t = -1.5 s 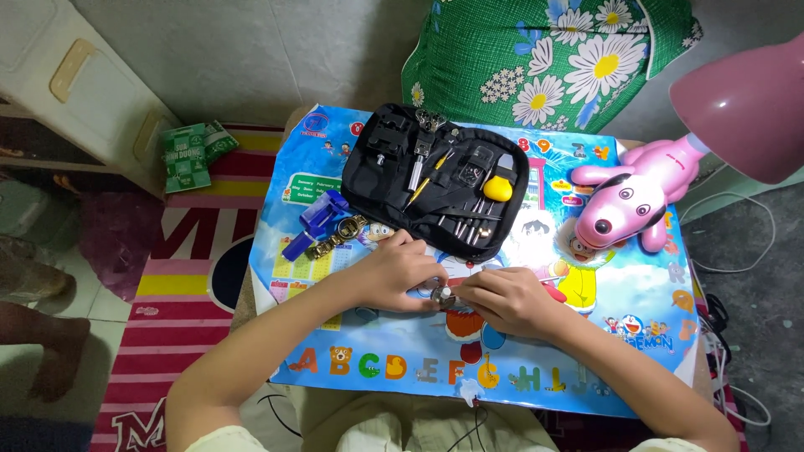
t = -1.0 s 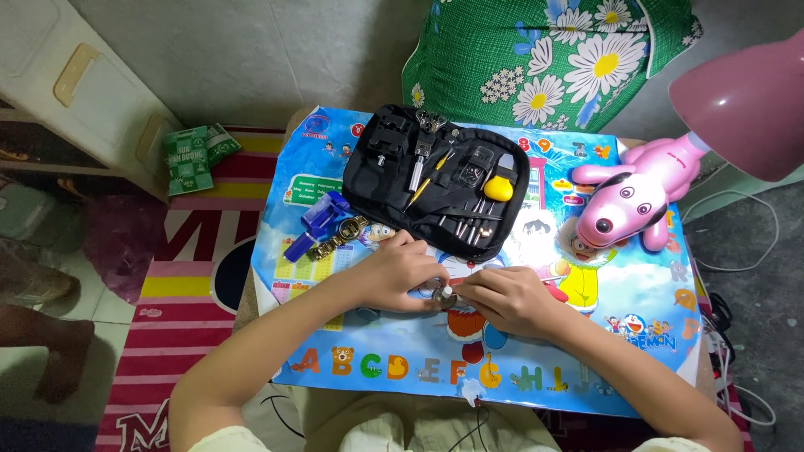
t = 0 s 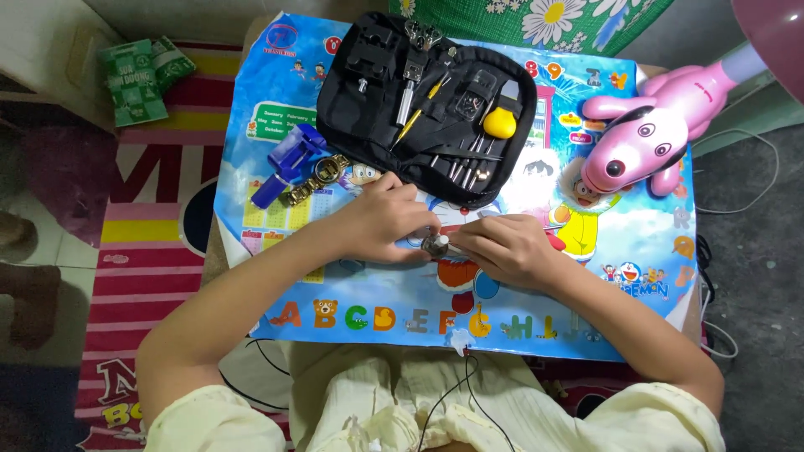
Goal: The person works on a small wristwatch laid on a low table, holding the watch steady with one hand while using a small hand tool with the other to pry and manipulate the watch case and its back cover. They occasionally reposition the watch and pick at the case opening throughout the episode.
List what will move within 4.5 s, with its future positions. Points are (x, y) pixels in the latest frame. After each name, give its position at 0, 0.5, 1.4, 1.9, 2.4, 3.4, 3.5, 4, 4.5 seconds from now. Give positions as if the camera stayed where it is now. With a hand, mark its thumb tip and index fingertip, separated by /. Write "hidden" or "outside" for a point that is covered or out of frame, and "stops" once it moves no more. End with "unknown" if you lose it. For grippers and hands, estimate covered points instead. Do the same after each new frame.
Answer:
small silver wristwatch: (437, 245) (435, 241) (450, 235) (448, 232) (446, 235) (450, 240) (450, 238) stops
metal tweezers: (452, 246) (449, 243) (467, 217) (466, 215) (471, 216) (470, 239) (481, 231) (474, 228) (473, 223)
left hand: (433, 257)/(435, 230) (433, 253)/(434, 227) (413, 242)/(422, 241) (425, 238)/(447, 237) (441, 243)/(451, 228) (458, 252)/(470, 186) (454, 248)/(458, 187) (455, 256)/(440, 207) (451, 255)/(453, 205)
right hand: (458, 243)/(455, 240) (458, 237)/(453, 235) (485, 216)/(477, 212) (484, 216)/(476, 212) (488, 214)/(481, 211) (494, 235)/(476, 227) (496, 239)/(478, 232) (490, 240)/(468, 230) (493, 233)/(476, 221)

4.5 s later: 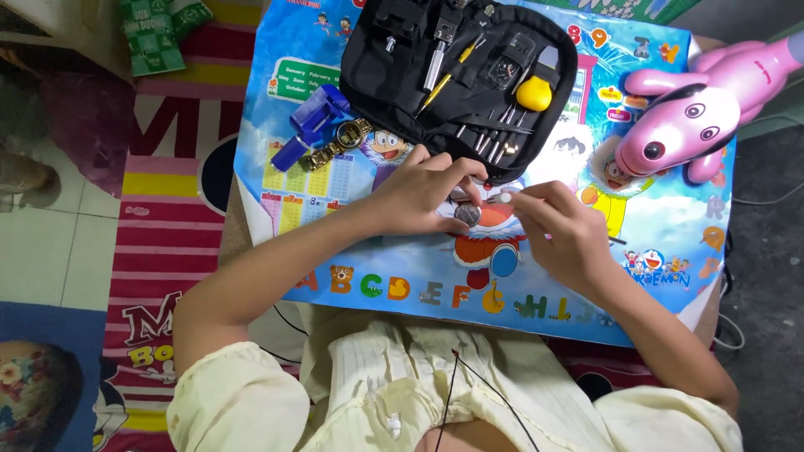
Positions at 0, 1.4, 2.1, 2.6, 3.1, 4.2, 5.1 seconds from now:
metal tweezers: (501, 198) (487, 220) (520, 118) (500, 114) (500, 114) (500, 114) (465, 155)
left hand: (474, 230)/(481, 177) (464, 225)/(464, 200) (466, 232)/(464, 200) (471, 236)/(464, 201) (466, 235)/(462, 204) (462, 233)/(465, 207) (463, 244)/(464, 217)
right hand: (521, 211)/(504, 197) (502, 218)/(489, 210) (552, 117)/(545, 115) unknown

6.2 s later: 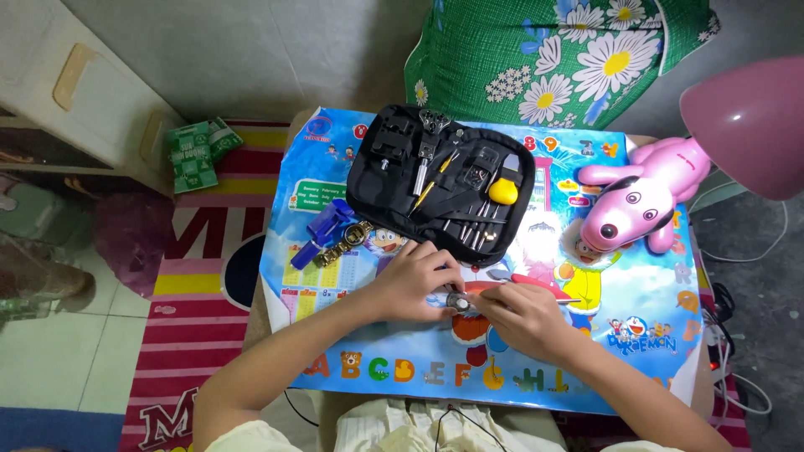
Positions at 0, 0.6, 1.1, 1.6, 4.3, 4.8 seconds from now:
small silver wristwatch: (457, 304) (458, 301) (457, 300) (461, 302) (478, 317) (456, 334)
metal tweezers: (474, 301) (475, 301) (474, 300) (475, 305) hidden (478, 326)
left hand: (455, 312)/(456, 288) (455, 311)/(457, 289) (457, 310)/(457, 288) (454, 309)/(459, 290) (468, 338)/(469, 313) (444, 344)/(452, 324)

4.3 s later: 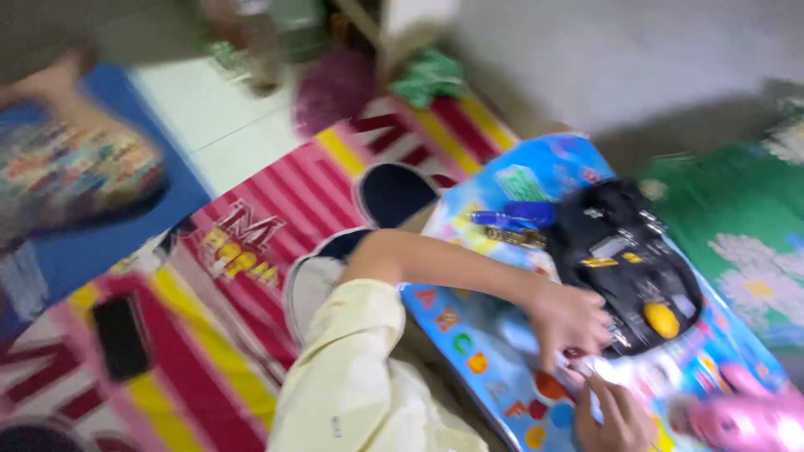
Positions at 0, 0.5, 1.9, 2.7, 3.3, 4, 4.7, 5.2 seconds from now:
small silver wristwatch: (568, 367) (559, 361) (562, 349) (564, 354) stops
left hand: (544, 371)/(561, 357) (541, 358)/(563, 350) (550, 350)/(565, 339) (556, 353)/(568, 345) (557, 354)/(574, 349) (561, 353)/(571, 340) (551, 352)/(566, 343) (554, 353)/(567, 342)

